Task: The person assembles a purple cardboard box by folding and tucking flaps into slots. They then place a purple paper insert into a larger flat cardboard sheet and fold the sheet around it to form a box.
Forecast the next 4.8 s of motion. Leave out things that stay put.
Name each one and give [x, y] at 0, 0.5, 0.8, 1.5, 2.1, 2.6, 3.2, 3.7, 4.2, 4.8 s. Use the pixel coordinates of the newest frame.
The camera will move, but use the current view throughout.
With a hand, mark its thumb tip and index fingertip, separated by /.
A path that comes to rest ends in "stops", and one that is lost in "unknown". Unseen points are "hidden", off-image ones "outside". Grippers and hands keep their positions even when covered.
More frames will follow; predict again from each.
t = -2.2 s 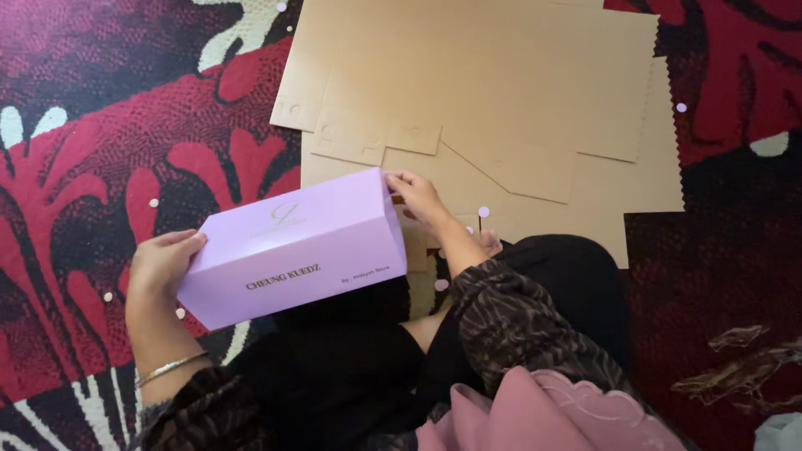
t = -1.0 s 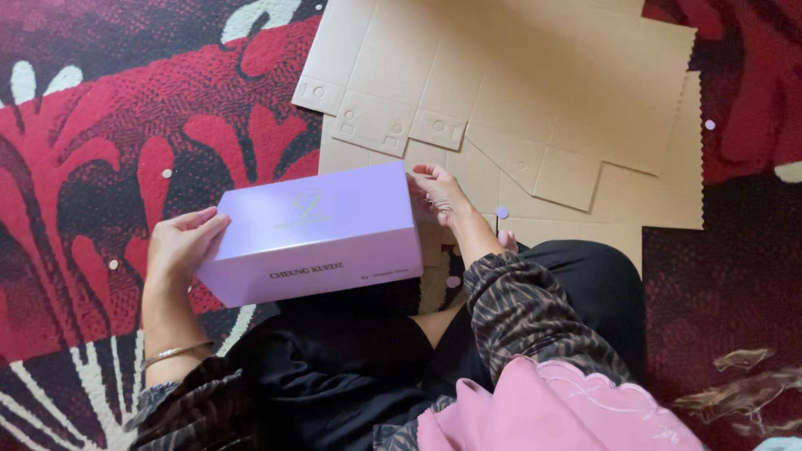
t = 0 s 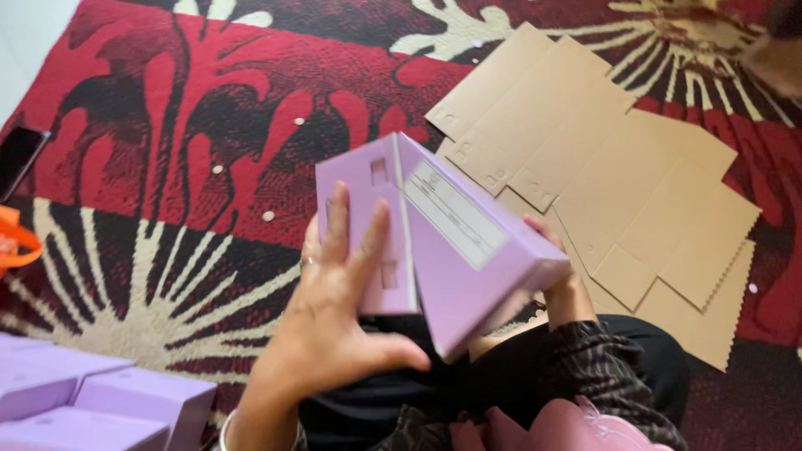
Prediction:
purple cardboard shoe box: [432, 241] [389, 318] [386, 338] [461, 354] [447, 363] [446, 365] [432, 362] [435, 369] [415, 338] [487, 393]
left hand: [413, 346]/[370, 212] [410, 387]/[334, 300] [419, 412]/[342, 328] [378, 436]/[364, 303] [399, 368]/[369, 281] [392, 377]/[346, 274] [368, 372]/[333, 271] [366, 388]/[298, 290] [258, 352]/[293, 297] [312, 356]/[372, 341]
right hand: [529, 218]/[495, 221] [527, 265]/[550, 170] [472, 407]/[507, 335] [522, 393]/[530, 235] [457, 408]/[469, 289] [425, 423]/[433, 333] [385, 403]/[409, 338] [361, 430]/[364, 382] [535, 431]/[562, 330] outside/[643, 447]

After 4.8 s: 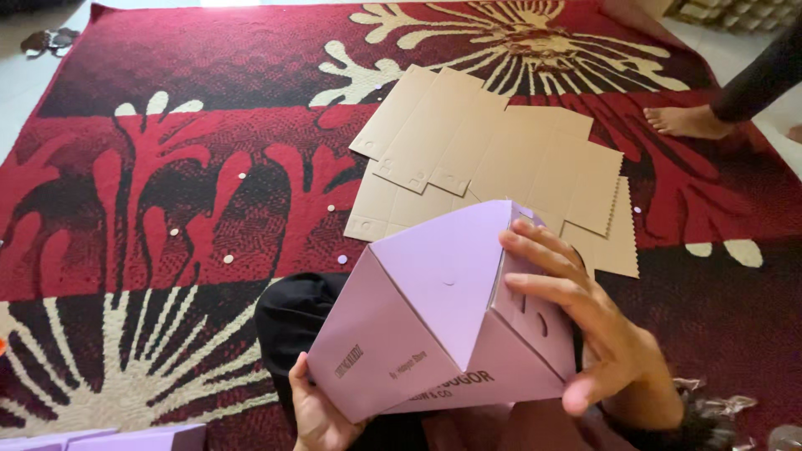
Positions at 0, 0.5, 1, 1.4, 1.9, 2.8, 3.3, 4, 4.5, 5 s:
purple cardboard shoe box: [439, 313] [438, 335] [431, 343] [431, 341] [421, 334] [428, 322] [424, 319] [446, 324] [444, 332] [437, 316]
left hand: [302, 356]/[352, 331] [318, 359]/[315, 334] [335, 403]/[309, 292] [355, 392]/[312, 282] [345, 375]/[306, 276] [360, 342]/[322, 253] [358, 334]/[318, 253] [415, 383]/[351, 278] [431, 378]/[362, 301] [438, 356]/[396, 281]
right hand: [573, 404]/[515, 271] [529, 442]/[480, 319] [488, 413]/[446, 368] [495, 433]/[446, 358] [480, 370]/[468, 290] [488, 332]/[475, 281] [487, 315]/[482, 256] [516, 283]/[507, 265] [529, 343]/[518, 295] [477, 382]/[490, 317]

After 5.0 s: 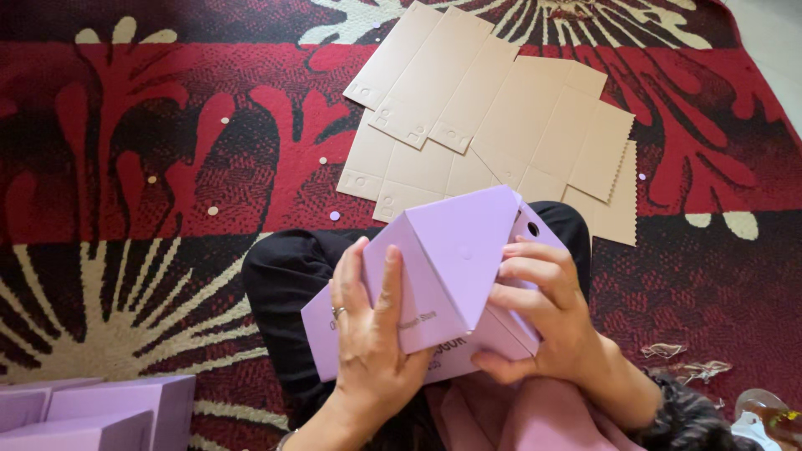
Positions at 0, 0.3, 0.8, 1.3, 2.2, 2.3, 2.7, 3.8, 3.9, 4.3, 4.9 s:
purple cardboard shoe box: [432, 286] [429, 287] [463, 282] [506, 258] [513, 282] [510, 289] [505, 302] [491, 318] [485, 318] [480, 323] [372, 273]
left hand: [431, 326]/[389, 248] [479, 357]/[443, 271] [451, 373]/[467, 261] [416, 343]/[391, 249] [449, 393]/[423, 296] [441, 404]/[411, 309] [443, 427]/[401, 320] [436, 382]/[389, 265] [420, 397]/[368, 267] [410, 392]/[343, 276] [285, 359]/[277, 361]
right hand: [470, 355]/[490, 289] [490, 369]/[520, 245] [550, 337]/[535, 233] [629, 298]/[643, 229] [659, 336]/[644, 280] [657, 336]/[642, 281] [632, 362]/[615, 289] [504, 393]/[467, 281] [523, 378]/[461, 259] [503, 364]/[456, 281] [487, 265]/[497, 199]

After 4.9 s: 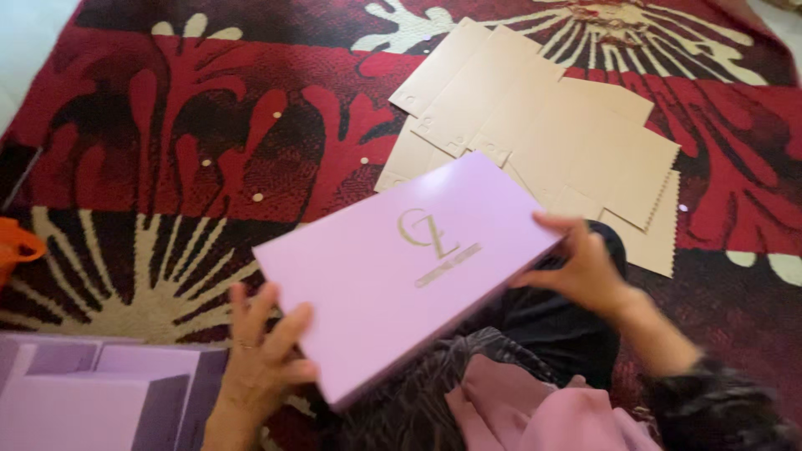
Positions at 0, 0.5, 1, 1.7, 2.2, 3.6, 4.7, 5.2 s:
purple cardboard shoe box: [407, 276] [340, 281] [341, 268] [474, 376] [485, 371] [481, 311] [156, 251] outside
left hand: [317, 348]/[311, 348] [234, 325]/[193, 295] [262, 293]/[226, 267] [272, 360]/[351, 326] [304, 332]/[363, 337] [346, 304]/[374, 291] [157, 364]/[182, 310] outside
right hand: [519, 282]/[536, 218] [444, 296]/[447, 261] [442, 264]/[433, 241] [613, 291]/[544, 311] [605, 292]/[550, 319] [558, 264]/[511, 270] [504, 265]/[480, 277] [502, 261]/[479, 274]

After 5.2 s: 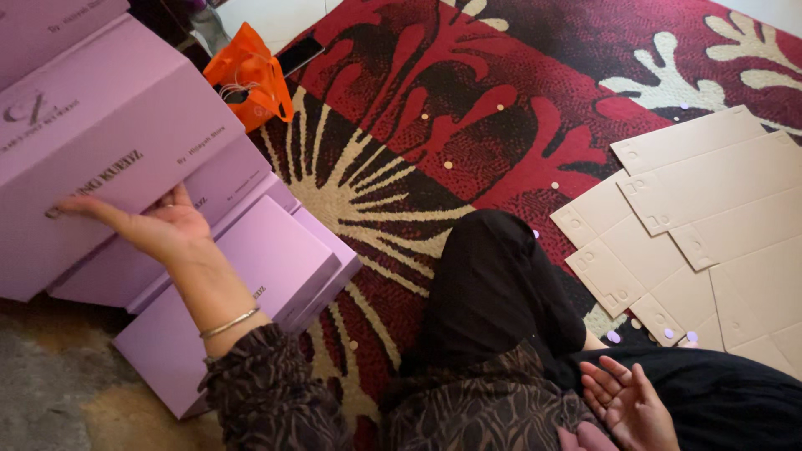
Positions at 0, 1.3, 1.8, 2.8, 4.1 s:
flat die-cut cardboard sheet: [739, 225] [739, 225] [739, 225] [739, 225] [800, 258]
left hand: [67, 216]/[76, 178] [230, 122]/[220, 119] [265, 120]/[229, 82] [325, 209]/[314, 193] [566, 259]/[573, 226]
right hand: [639, 365]/[601, 360] [641, 370]/[606, 364] [639, 370]/[605, 364] [627, 376]/[591, 368] [679, 299]/[707, 290]

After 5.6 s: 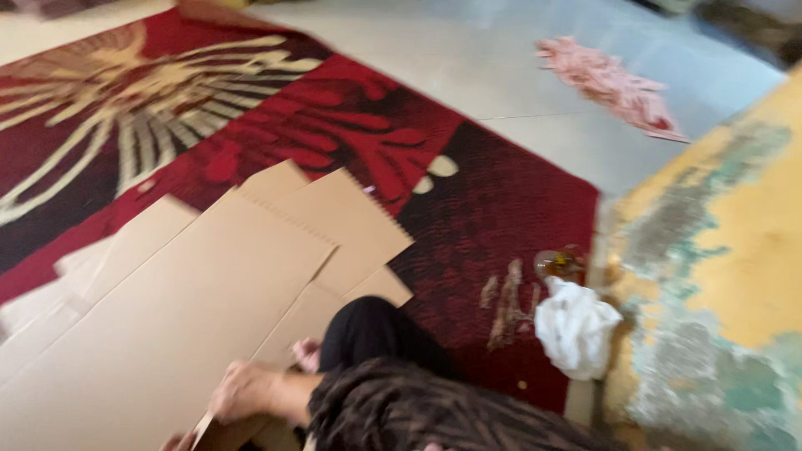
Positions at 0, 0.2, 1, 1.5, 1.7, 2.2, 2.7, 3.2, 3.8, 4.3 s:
flat die-cut cardboard sheet: [163, 319] [94, 398] [69, 412] [46, 417] [44, 417] [42, 423] [33, 428] outside [24, 441] outside
right hand: [223, 411]/[226, 400] [208, 396]/[212, 386] [199, 407]/[203, 388] [197, 411]/[195, 382] [200, 412]/[191, 378] [284, 377]/[207, 350] [268, 376]/[229, 361] [201, 374]/[193, 361] [201, 375]/[171, 335] [198, 321]/[196, 309]

